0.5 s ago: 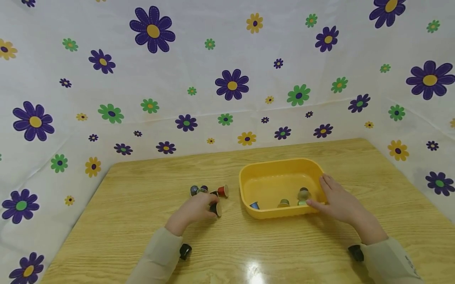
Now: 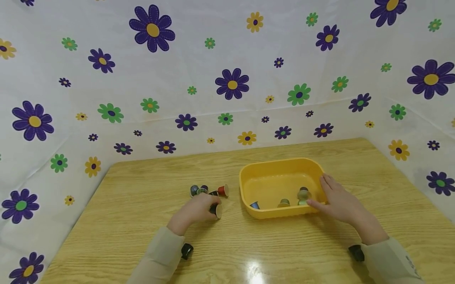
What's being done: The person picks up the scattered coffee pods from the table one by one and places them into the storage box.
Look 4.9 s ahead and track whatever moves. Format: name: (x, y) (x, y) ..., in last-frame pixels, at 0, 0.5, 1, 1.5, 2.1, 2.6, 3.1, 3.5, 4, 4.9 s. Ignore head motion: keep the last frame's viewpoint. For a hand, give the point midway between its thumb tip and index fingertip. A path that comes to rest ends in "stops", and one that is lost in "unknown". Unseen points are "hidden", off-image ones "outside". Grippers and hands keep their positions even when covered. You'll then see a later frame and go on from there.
dark navy coffee pod: (215, 210) (216, 210) (215, 207) (215, 199) (218, 194) (221, 191) (225, 187) (232, 185) (248, 182) (264, 182)
left hand: (214, 206) (214, 206) (213, 203) (214, 196) (217, 191) (219, 189) (223, 186) (230, 183) (244, 181) (258, 182)

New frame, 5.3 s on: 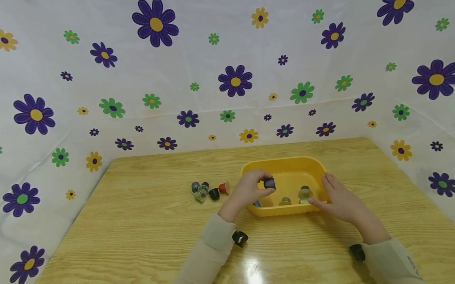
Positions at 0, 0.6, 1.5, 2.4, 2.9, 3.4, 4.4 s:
dark navy coffee pod: (269, 184) (271, 204) stops
left hand: (264, 182) (265, 183) (262, 182) (250, 181) (239, 181) (229, 182) (205, 186)

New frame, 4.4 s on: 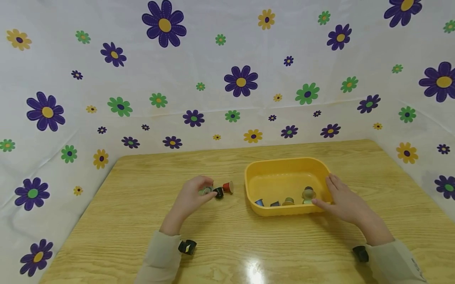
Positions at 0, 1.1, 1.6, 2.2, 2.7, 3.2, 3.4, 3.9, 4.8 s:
light green coffee pod: (204, 195) (204, 195) (203, 196) (205, 201) (205, 203) (210, 198) (213, 195) (221, 188) (233, 181)
left hand: (210, 185) (202, 189) (203, 193) (202, 200) (203, 201) (209, 195) (212, 193) (218, 187) (231, 179)

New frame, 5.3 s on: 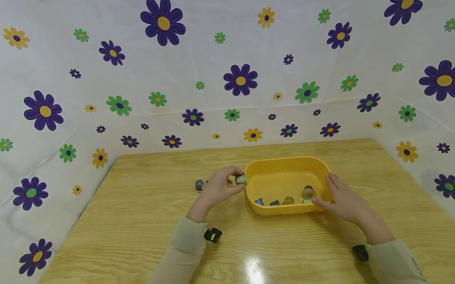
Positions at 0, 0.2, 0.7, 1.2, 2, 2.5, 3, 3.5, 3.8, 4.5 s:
light green coffee pod: (241, 179) (243, 179) (248, 178) (255, 176) (259, 175) (259, 175) (259, 176) (260, 176) (256, 190) (256, 190)
left hand: (237, 178) (238, 178) (244, 177) (250, 175) stops

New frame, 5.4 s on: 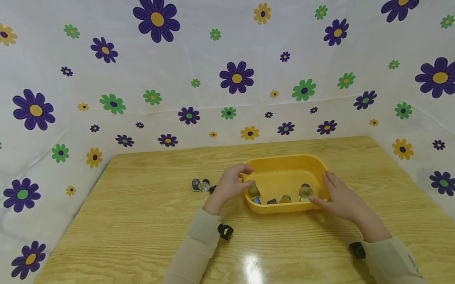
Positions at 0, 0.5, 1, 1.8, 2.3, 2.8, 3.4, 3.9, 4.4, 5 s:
left hand: (245, 175) (240, 174) (233, 175) (220, 175) (212, 176) (202, 177) (197, 178) (193, 177) stops

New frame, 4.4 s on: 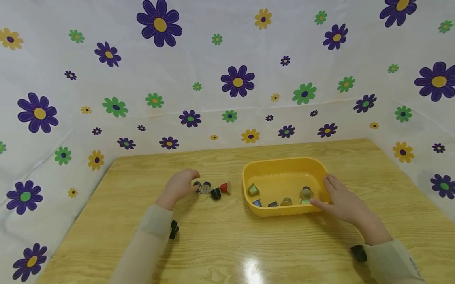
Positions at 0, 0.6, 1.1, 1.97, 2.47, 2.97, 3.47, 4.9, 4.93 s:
dark gray coffee pod: (197, 185) (197, 186) (197, 185) (193, 180) (203, 179) (221, 179) (241, 180) (268, 183) (268, 183)
left hand: (195, 180) (194, 183) (194, 183) (190, 179) (198, 177) (215, 176) (233, 177) (259, 181) (260, 181)

